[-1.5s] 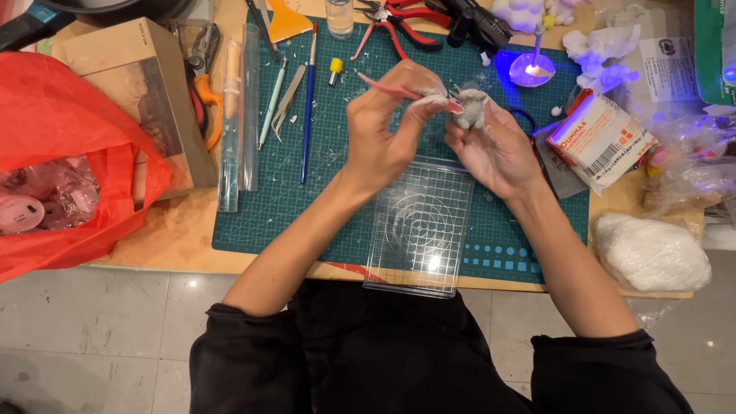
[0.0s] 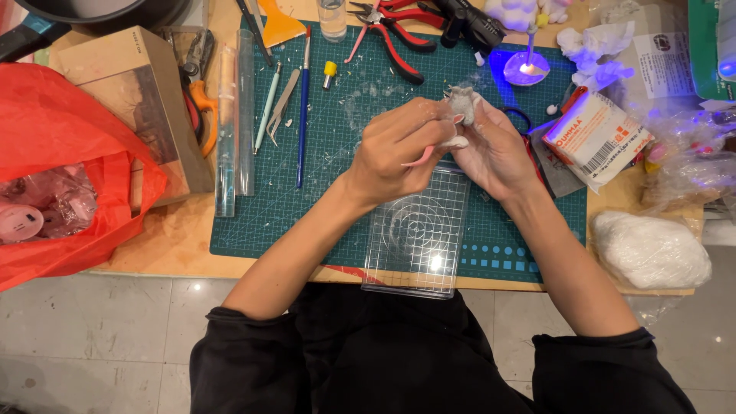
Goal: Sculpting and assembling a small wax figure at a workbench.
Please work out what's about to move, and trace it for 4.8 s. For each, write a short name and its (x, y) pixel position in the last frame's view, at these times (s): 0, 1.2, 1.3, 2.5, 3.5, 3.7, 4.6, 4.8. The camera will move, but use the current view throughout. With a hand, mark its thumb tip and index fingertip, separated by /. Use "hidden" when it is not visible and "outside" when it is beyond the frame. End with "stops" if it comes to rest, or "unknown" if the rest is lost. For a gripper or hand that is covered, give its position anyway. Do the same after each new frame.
small gray wax figure: (462, 106) (463, 102) (464, 101) (465, 107) (465, 112) (468, 109) (473, 116) (475, 113)
pink double-ended sculpting tool: (432, 147) (405, 111) (410, 114) (395, 102) (397, 110) (394, 109) (385, 83) (382, 88)
left hand: (451, 143)/(447, 132) (436, 111)/(433, 107) (440, 115)/(439, 110) (425, 103)/(430, 105) (427, 111)/(431, 114) (423, 109)/(430, 109) (398, 81)/(412, 84) (402, 86)/(412, 86)
right hand: (480, 102)/(452, 96) (481, 121)/(458, 85) (482, 121)/(459, 85) (485, 122)/(463, 93) (485, 127)/(463, 92) (492, 125)/(462, 95) stops

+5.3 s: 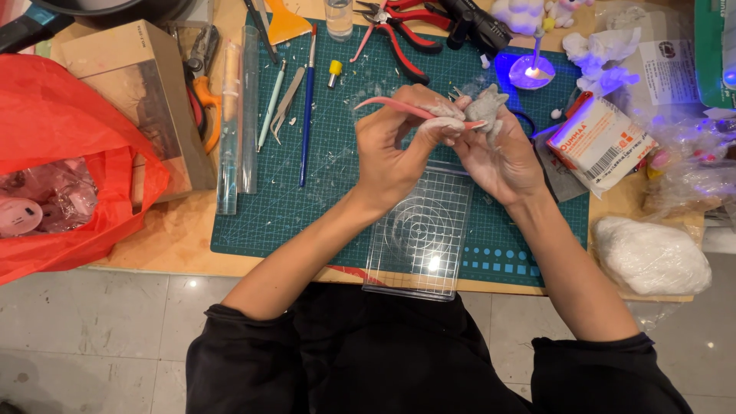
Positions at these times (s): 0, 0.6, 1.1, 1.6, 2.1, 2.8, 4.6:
small gray wax figure: (484, 108) (490, 106) (479, 109) (465, 127) (466, 124) (425, 110) (435, 113)
pink double-ended sculpting tool: (421, 113) (423, 121) (285, 75) (283, 141) stops
left hand: (446, 120)/(453, 116) (450, 125)/(452, 123) (301, 106)/(277, 100) (456, 128)/(461, 107) (457, 130)/(462, 113) (414, 104)/(426, 108) (364, 48)/(355, 47)
right hand: (499, 129)/(475, 103) (508, 124)/(480, 96) (498, 125)/(478, 94) (486, 124)/(465, 107) (480, 128)/(467, 113) (452, 114)/(440, 96) (457, 112)/(430, 96)

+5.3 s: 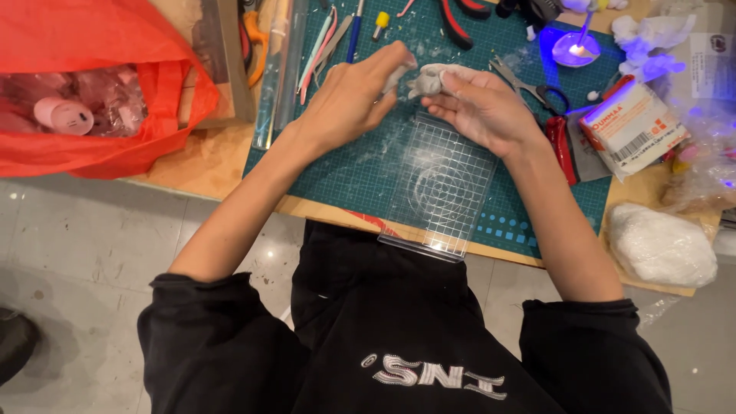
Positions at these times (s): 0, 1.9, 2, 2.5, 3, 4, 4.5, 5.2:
small gray wax figure: (428, 83) (474, 54) (477, 52) (468, 59) (466, 64) (469, 70) (461, 77) (456, 80)
pink double-ended sculpting tool: (319, 55) (319, 55) hidden hidden hidden (427, 12) (455, 40) (461, 34)
right hand: (451, 76)/(426, 73) (493, 59)/(472, 47) (494, 58)/(471, 46) (486, 63)/(464, 51) (483, 69)/(459, 53) (494, 62)/(464, 54) (484, 68)/(457, 62) (475, 71)/(453, 68)

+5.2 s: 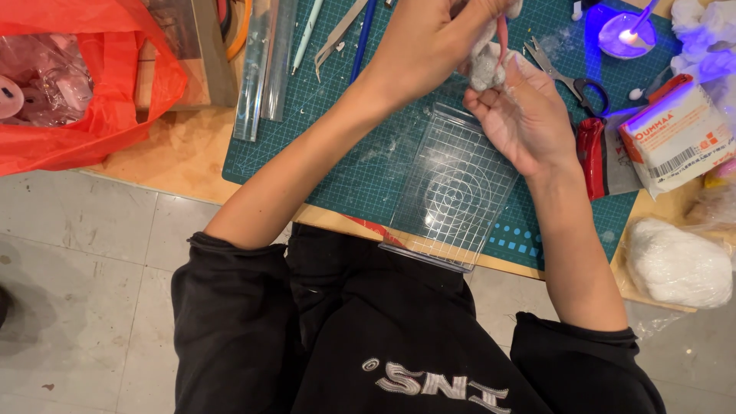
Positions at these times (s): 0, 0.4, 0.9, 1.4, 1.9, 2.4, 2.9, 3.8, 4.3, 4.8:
small gray wax figure: (485, 70) (484, 71) (476, 67) (510, 47) (512, 51) (515, 53) (515, 47) (527, 47) (527, 48) (523, 53)
pink double-ended sculpting tool: (501, 21) (501, 20) (490, 23) (442, 14) (463, 73) (464, 74) (462, 71) (456, 86) (459, 84) outside
left hand: outside/(506, 16) outside/(516, 16) outside/(492, 24) (475, 25)/(479, 19) (491, 77)/(489, 70) (489, 75)/(484, 66) (493, 73)/(488, 62) (497, 88)/(489, 77) (496, 90)/(486, 77) outside
right hand: (511, 62)/(483, 55) (512, 61)/(482, 58) (504, 64)/(472, 61) (530, 59)/(506, 36) (534, 61)/(501, 46) (533, 61)/(500, 46) (535, 60)/(502, 47) (539, 68)/(518, 31) (538, 71)/(519, 31) (542, 73)/(512, 37)

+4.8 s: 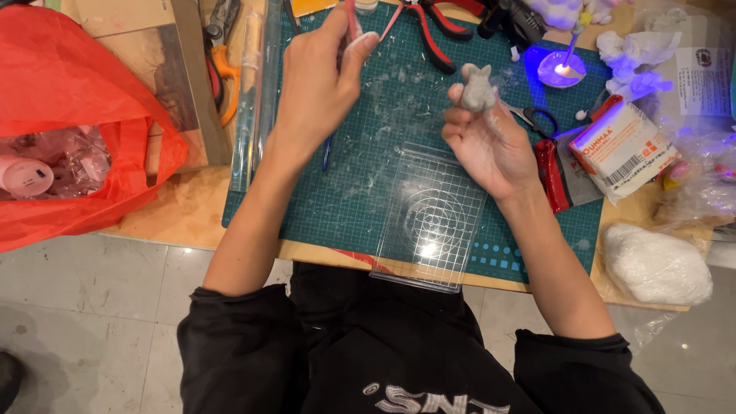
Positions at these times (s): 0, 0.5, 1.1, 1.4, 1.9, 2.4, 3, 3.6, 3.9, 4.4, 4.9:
small gray wax figure: (476, 89) (451, 110) (445, 111) (444, 113) (441, 106) (453, 101) (462, 100) (464, 99) (467, 94) stops
pink double-ended sculpting tool: (351, 17) (418, 76) (423, 70) (426, 69) (398, 54) (419, 74) (402, 54) (398, 51) (401, 48) (415, 62) (398, 51)
left hand: (373, 31)/(359, 37) (431, 96)/(437, 84) (429, 93)/(436, 78) (433, 96)/(436, 86) (420, 79)/(422, 72) (432, 97)/(432, 79) (427, 79)/(426, 80) (415, 59)/(419, 62) (409, 51)/(418, 54) (427, 77)/(433, 78) (420, 70)/(422, 75)
right hand: (495, 105)/(466, 76) (478, 94)/(444, 95) (469, 96)/(438, 100) (465, 101)/(438, 102) (461, 102)/(434, 94) (472, 98)/(448, 89) (478, 97)/(451, 90) (479, 105)/(458, 88) (481, 107)/(462, 81) (480, 103)/(459, 77) (478, 101)/(451, 80)

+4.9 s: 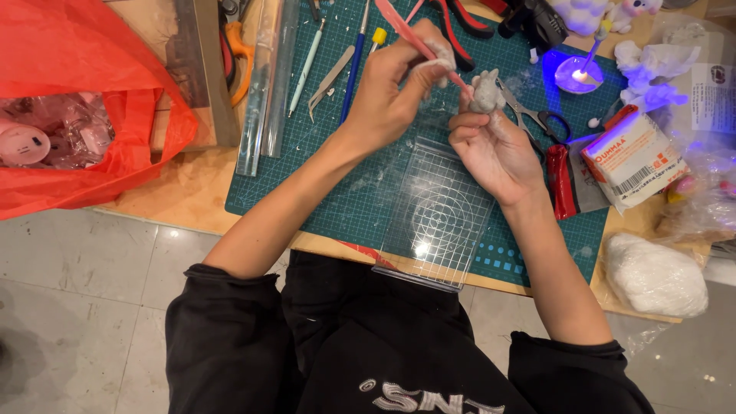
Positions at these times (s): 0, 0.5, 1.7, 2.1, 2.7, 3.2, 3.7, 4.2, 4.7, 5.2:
small gray wax figure: (486, 92) (481, 95) (483, 100) (477, 102) (475, 102) (480, 100) (483, 101) (483, 103) (484, 101) (478, 103)
pink double-ended sculpting tool: (423, 47) (423, 42) (415, 44) (423, 56) (436, 87) (417, 55) (410, 58) (417, 63) (414, 57) (442, 73)
left hand: (443, 68)/(446, 73) (436, 49)/(440, 50) (436, 52)/(441, 57) (449, 67)/(447, 66) (449, 91)/(454, 85) (441, 67)/(446, 69) (430, 62)/(434, 65) (435, 66)/(439, 69) (434, 60)/(436, 65) (465, 87)/(461, 85)
right hand: (495, 104)/(469, 81) (496, 99)/(468, 86) (499, 114)/(480, 87) (494, 102)/(469, 90) (492, 105)/(465, 90) (496, 110)/(470, 91) (500, 111)/(479, 89) (501, 115)/(480, 87) (503, 113)/(486, 81) (495, 106)/(476, 90)

